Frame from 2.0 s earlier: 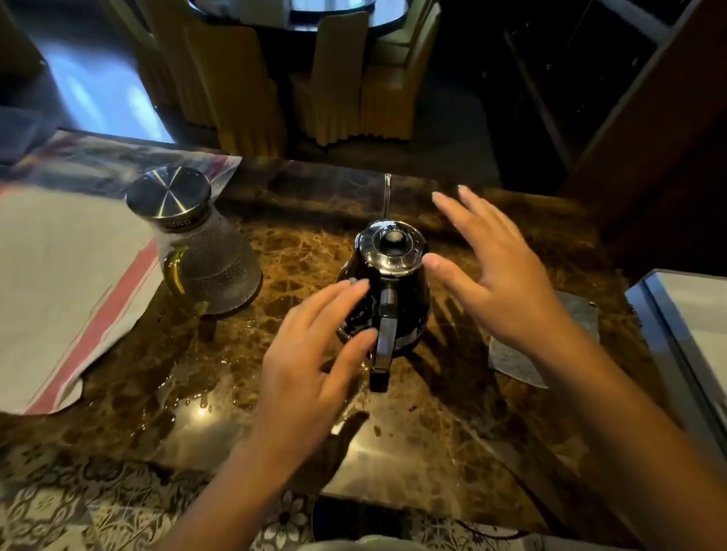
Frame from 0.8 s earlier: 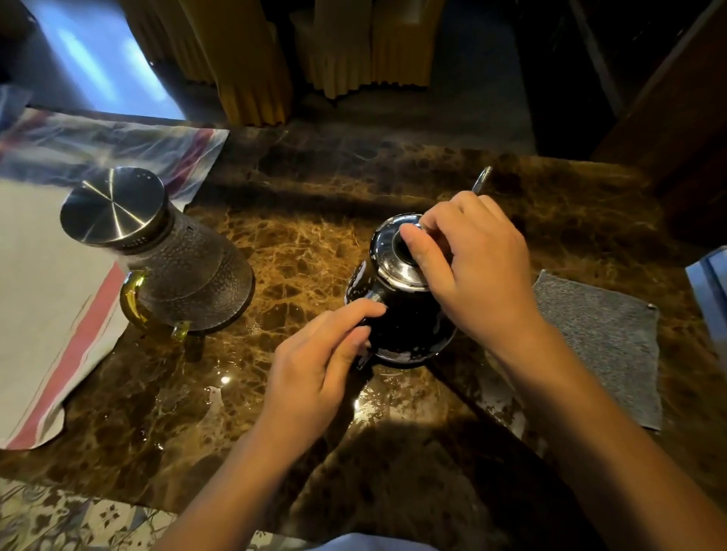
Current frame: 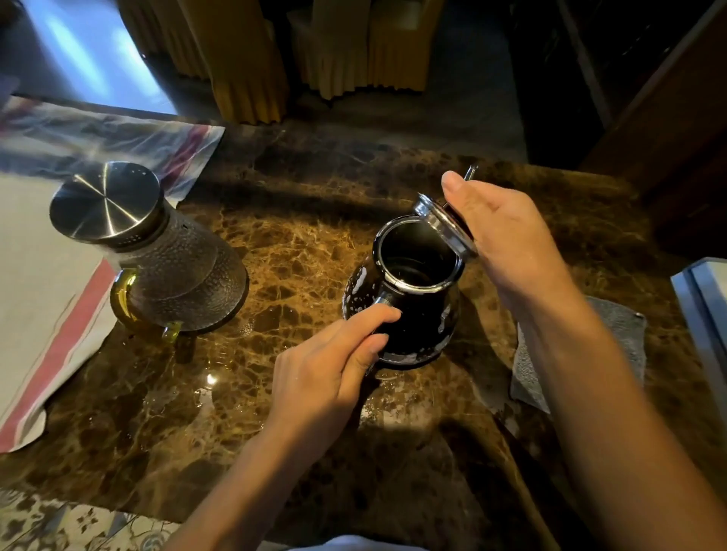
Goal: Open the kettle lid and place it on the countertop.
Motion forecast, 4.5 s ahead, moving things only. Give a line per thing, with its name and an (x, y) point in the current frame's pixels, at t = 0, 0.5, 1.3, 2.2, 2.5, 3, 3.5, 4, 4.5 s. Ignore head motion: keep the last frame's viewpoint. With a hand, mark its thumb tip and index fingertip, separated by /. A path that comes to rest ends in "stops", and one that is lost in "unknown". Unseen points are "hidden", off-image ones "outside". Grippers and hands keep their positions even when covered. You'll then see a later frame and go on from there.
black gooseneck coffee pot: (406, 298) (407, 293) (409, 295) (404, 300) (405, 300) (389, 308) stops
small chrome lid with black knob: (445, 225) (522, 281) (595, 373) (490, 462) (490, 458) (497, 455) stops
textured glass pitcher with yellow handle: (176, 268) (176, 268) (176, 268) (176, 268) (176, 268) (176, 268) (176, 268) (176, 268) (165, 279)
left hand: (378, 334)/(390, 299) (400, 336)/(408, 300) (411, 354)/(406, 298) (421, 374)/(407, 317) (427, 379)/(411, 319) (310, 374)/(302, 334) (110, 327)/(67, 275) (147, 324)/(119, 271) (143, 313)/(126, 263)
right hand: (440, 178)/(445, 238) (553, 272)/(533, 310) (625, 399)/(615, 394) (493, 461)/(498, 461) (494, 457)/(496, 446) (529, 382)/(512, 342) (288, 282)/(276, 176) (79, 251)/(54, 157) (64, 248)/(66, 169)

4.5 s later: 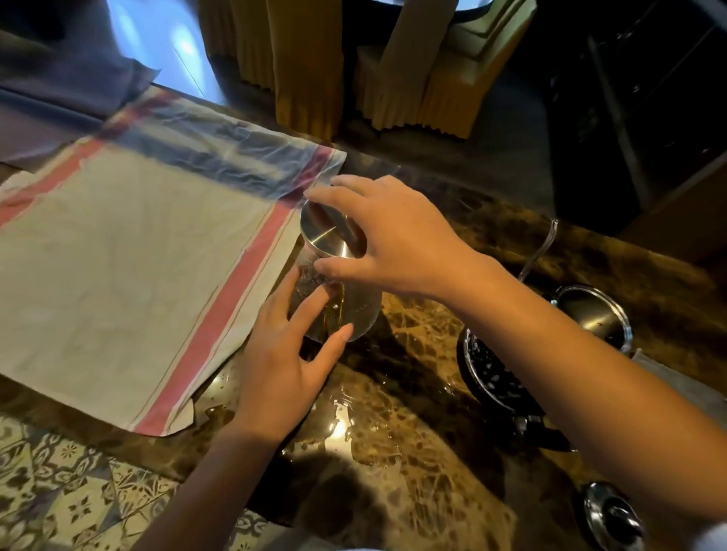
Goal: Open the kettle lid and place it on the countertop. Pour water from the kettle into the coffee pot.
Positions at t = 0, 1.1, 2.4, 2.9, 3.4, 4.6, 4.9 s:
black gooseneck coffee pot: (534, 364) (534, 364) (534, 364) (534, 364) (534, 364) (538, 350) (537, 348)
textured glass pitcher with yellow handle: (338, 295) (343, 288) (348, 280) (348, 280) (349, 288) (346, 278) (348, 281)
flat round steel lid: (332, 227) (348, 215) (510, 418) (539, 496) (524, 494) (532, 516) (532, 516)
left hand: (347, 329)/(334, 279) (334, 328)/(328, 280) (317, 319)/(327, 341) (318, 316)/(328, 318) (323, 318)/(342, 327) (336, 309)/(332, 350) (339, 299)/(347, 337)
right hand: (309, 261)/(310, 188) (321, 243)/(320, 183) (491, 484)/(509, 379) outside/(575, 477) outside/(563, 486) (599, 386)/(571, 416) (593, 385)/(564, 411)

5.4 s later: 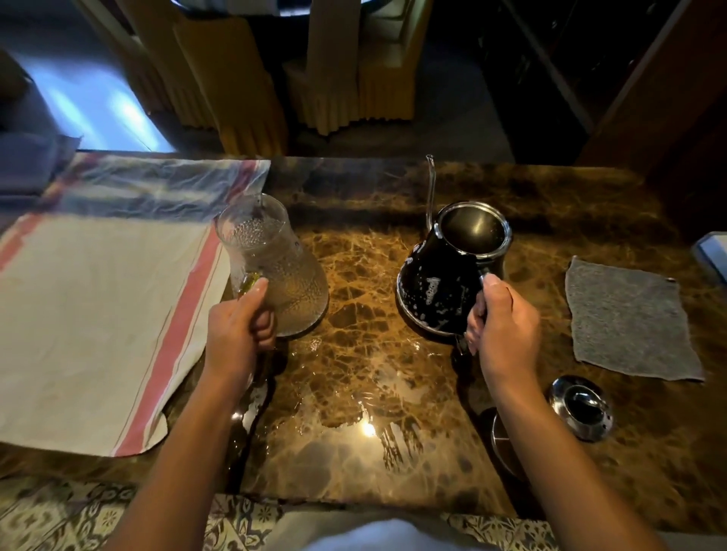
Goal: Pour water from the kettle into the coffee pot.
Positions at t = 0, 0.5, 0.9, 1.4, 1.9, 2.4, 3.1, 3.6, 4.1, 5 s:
black gooseneck coffee pot: (450, 273) (450, 273) (447, 284) (437, 309) stops
textured glass pitcher with yellow handle: (275, 268) (314, 270) (339, 280) (341, 300) (350, 297) (337, 301) (338, 298) (334, 292) (335, 287) (338, 281)
left hand: (266, 276)/(262, 328) (276, 260)/(278, 320) (307, 231)/(311, 277) (321, 228)/(305, 272) (357, 219)/(324, 259) (352, 229)/(312, 261) (373, 226)/(334, 244) (398, 244)/(332, 234) (407, 245)/(331, 229) (423, 250)/(337, 225)
right hand: (488, 277)/(477, 314) (487, 281)/(472, 313) (481, 290)/(465, 326) (471, 326)/(470, 366) stops

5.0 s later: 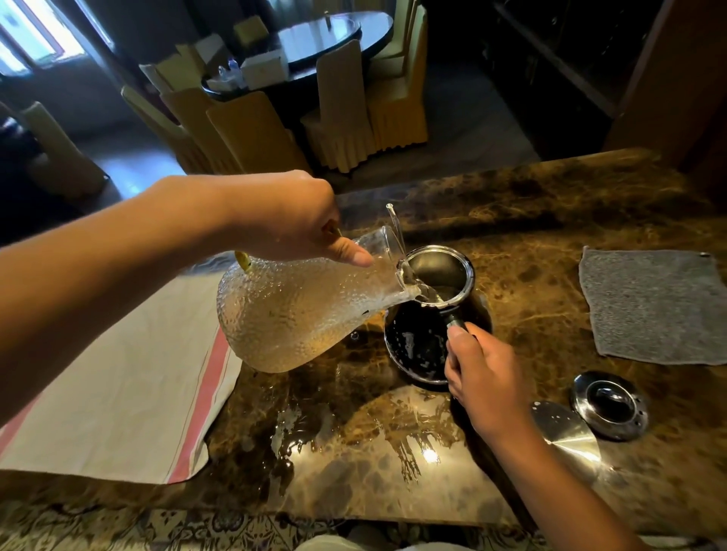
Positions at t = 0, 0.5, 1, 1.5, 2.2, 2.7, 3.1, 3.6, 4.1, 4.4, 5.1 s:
black gooseneck coffee pot: (436, 319) (437, 319) (438, 320) (439, 319) (437, 320) (435, 319) (434, 319) (434, 319) (432, 314) (431, 310) (428, 300)
textured glass pitcher with yellow handle: (309, 303) (310, 298) (313, 293) (314, 297) (318, 324) (326, 338) (292, 300) (277, 309) (285, 304) stops
left hand: (371, 266)/(310, 255) (379, 262)/(319, 250) (385, 265)/(325, 248) (383, 267)/(326, 250) (355, 284)/(297, 283) (324, 275)/(293, 311) (243, 262)/(224, 299) (237, 284)/(246, 326) (243, 299)/(265, 327) (243, 320)/(263, 351) (246, 324)/(265, 353)
right hand: (451, 329)/(459, 366) (450, 328)/(456, 366) (452, 329)/(456, 368) (450, 330)/(457, 368) (448, 329)/(459, 367) (449, 330)/(460, 368) (448, 329)/(456, 370) (450, 328)/(455, 372) (453, 322)/(458, 366) (452, 319)/(457, 360) (477, 371)/(476, 352)

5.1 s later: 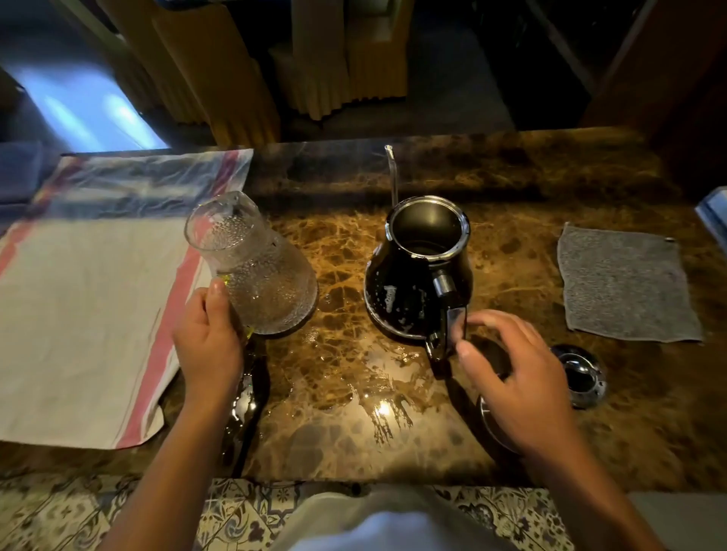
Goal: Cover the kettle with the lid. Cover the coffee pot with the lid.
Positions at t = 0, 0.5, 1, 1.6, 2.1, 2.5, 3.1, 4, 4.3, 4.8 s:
flat round steel lid: (501, 418) (509, 415) (372, 401) (177, 203) (183, 209) (200, 216) (205, 216) (220, 219) stops
left hand: (211, 281)/(233, 314) (211, 280)/(237, 305) (208, 277)/(231, 313) (220, 289)/(232, 314) (220, 289)/(225, 313) (226, 286)/(229, 308) (202, 284)/(222, 314) (221, 307)/(197, 298) (387, 329)/(379, 298) (470, 320)/(457, 283)
right hand: (464, 344)/(463, 323) (477, 440)/(490, 368) (362, 449)/(353, 351) (180, 230)/(180, 160) (170, 234)/(187, 188) (182, 236)/(207, 185) (191, 239)/(207, 193) (484, 248)/(459, 211) (600, 292)/(585, 252) (570, 380)/(572, 350)

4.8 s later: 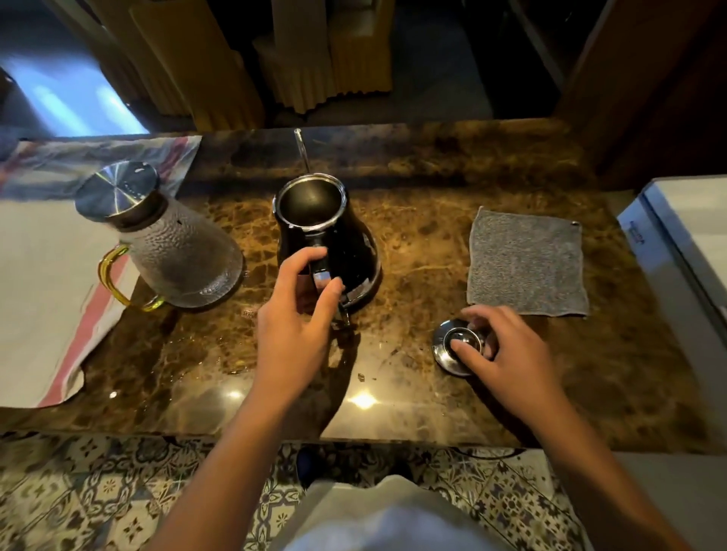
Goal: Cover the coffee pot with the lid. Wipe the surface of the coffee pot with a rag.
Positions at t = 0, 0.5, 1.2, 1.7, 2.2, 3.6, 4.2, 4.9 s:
black gooseneck coffee pot: (326, 244) (319, 251) (310, 260) (310, 262) (309, 261) (313, 267) stops
small chrome lid with black knob: (460, 347) (444, 331) (290, 191) (276, 212) (286, 211) (293, 222) stops
gray square rag: (527, 262) (527, 262) (527, 262) (527, 262) (527, 262) (527, 262) (526, 261) (487, 254)
left hand: (335, 283)/(324, 250) (294, 283)/(299, 257) (247, 285)/(244, 253) (251, 284)/(247, 256) (250, 283)/(247, 254) (287, 302)/(273, 271) (289, 304)/(277, 275) (289, 305)/(278, 275)
right hand: (452, 347)/(458, 319) (447, 315)/(456, 329) (289, 167)/(298, 173) (261, 181)/(273, 186) (256, 188)/(271, 190) (420, 252)/(418, 211) (475, 254)/(502, 233) (492, 229)/(479, 226)

